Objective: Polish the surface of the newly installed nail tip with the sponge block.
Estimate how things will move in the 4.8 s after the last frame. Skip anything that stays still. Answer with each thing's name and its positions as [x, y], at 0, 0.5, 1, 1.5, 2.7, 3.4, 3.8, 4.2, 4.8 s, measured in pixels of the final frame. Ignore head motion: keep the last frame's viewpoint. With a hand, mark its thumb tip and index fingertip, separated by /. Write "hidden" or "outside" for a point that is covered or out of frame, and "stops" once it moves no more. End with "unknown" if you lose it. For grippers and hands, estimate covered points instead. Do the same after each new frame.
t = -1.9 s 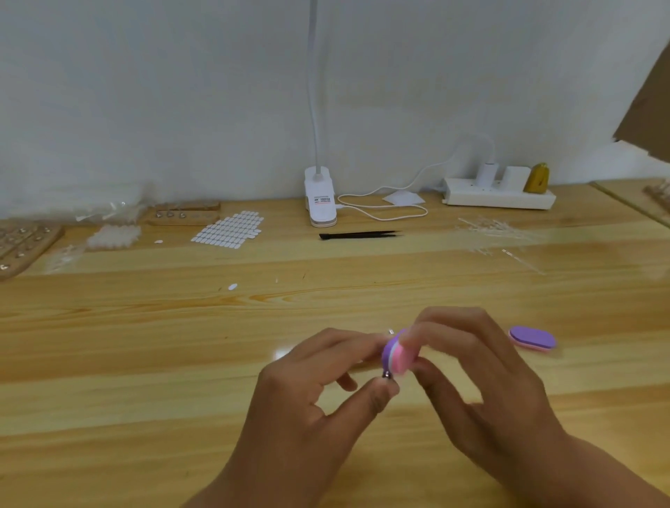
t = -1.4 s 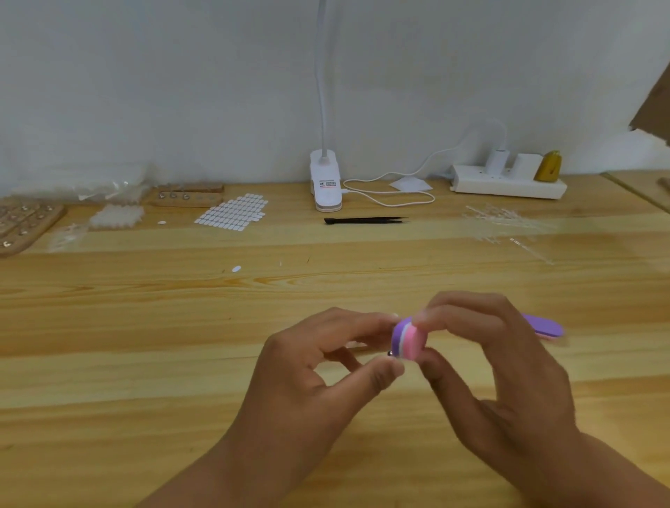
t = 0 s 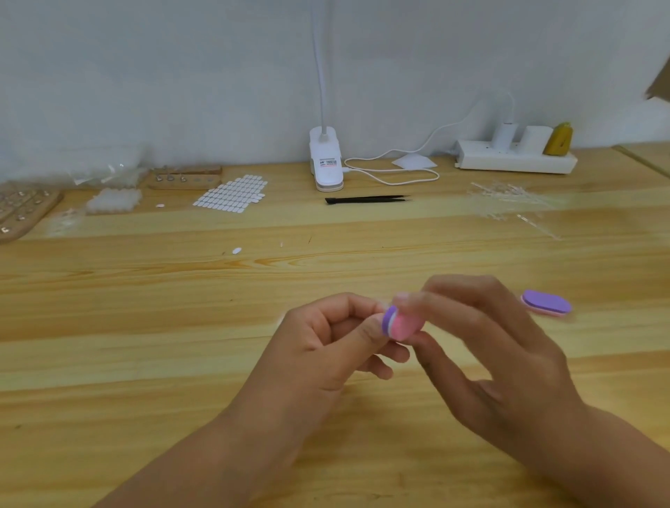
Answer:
pink and purple sponge block: [401, 323] [422, 299] [412, 317] [402, 332] [409, 322] [403, 347] [414, 319] [420, 318] [438, 284]
nail tip on metal stand: [386, 304] [384, 310] [387, 311] hidden [383, 316] [386, 326] [383, 325] [383, 324] [372, 298]
left hand: [399, 316]/[403, 324] [395, 314]/[396, 325] [394, 320]/[405, 336] [393, 322]/[407, 337] [377, 312]/[389, 356] [390, 322]/[389, 359] [384, 319]/[375, 358] [386, 320]/[378, 359] [375, 297]/[375, 337]
right hand: [417, 317]/[407, 287] [436, 297]/[416, 279] [434, 308]/[407, 292] [426, 319]/[415, 298] [426, 313]/[413, 296] [426, 331]/[410, 317] [434, 309]/[420, 287] [430, 317]/[419, 299] [445, 289]/[439, 271]

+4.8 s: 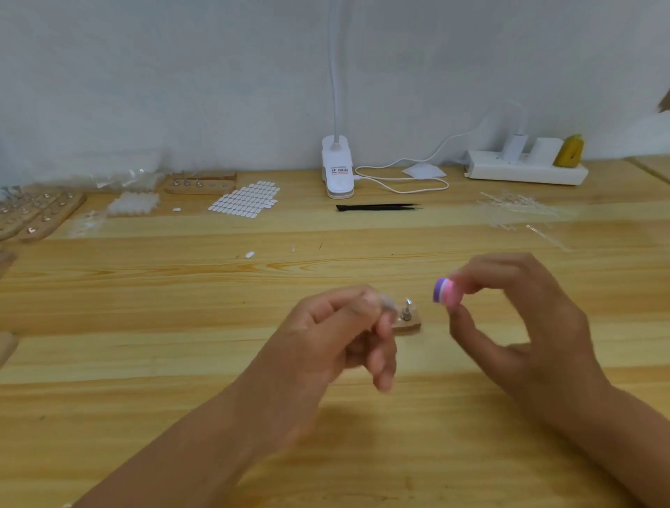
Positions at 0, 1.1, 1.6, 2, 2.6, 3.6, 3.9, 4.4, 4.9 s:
pink and purple sponge block: [447, 292] [440, 303] [439, 304] [448, 296] [412, 334] [414, 315] [419, 308] [400, 329] [393, 333]
nail tip on metal stand: [407, 310] [407, 310] [411, 310] [414, 310] [394, 332] [393, 336] [389, 332] [394, 353] [385, 355]
left hand: [386, 302]/[386, 341] [406, 312]/[399, 297] [402, 308]/[410, 313] [424, 320]/[417, 294] [404, 347]/[405, 317] [408, 368]/[400, 321] [405, 369]/[397, 322] [414, 373]/[406, 322] [401, 371]/[399, 327]
right hand: [454, 297]/[448, 279] [450, 314]/[444, 294] [446, 315]/[445, 296] [452, 308]/[453, 290] [417, 354]/[414, 322] [431, 322]/[421, 295] [436, 311]/[428, 289] [419, 328]/[411, 302] [420, 327]/[402, 302]

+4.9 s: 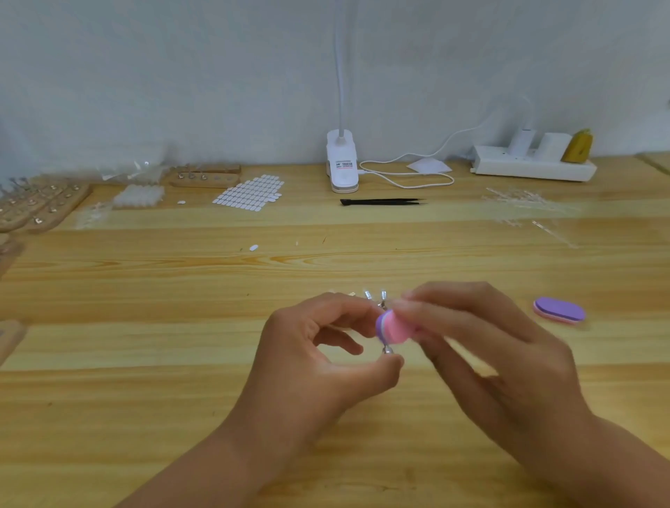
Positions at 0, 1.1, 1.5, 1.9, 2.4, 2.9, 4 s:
pink and purple sponge block: [396, 326] [414, 309] [433, 290] [395, 333] [439, 300] [439, 300] hidden
nail tip on metal stand: [387, 348] [393, 326] [386, 309] [389, 314] [393, 319] [409, 267] hidden
wooden nail stand base: [372, 304] [372, 304] [372, 304] [372, 304] [372, 304] [372, 304] outside
left hand: [403, 363]/[402, 320] [408, 352]/[405, 303] [384, 322]/[399, 294] [392, 334]/[402, 324] [386, 334]/[388, 323] [397, 302]/[384, 252] [665, 237]/[666, 209]
right hand: [423, 320]/[405, 296] [433, 312]/[429, 288] [448, 297]/[442, 273] [422, 320]/[404, 304] [413, 327]/[407, 288] [407, 281]/[406, 274] outside

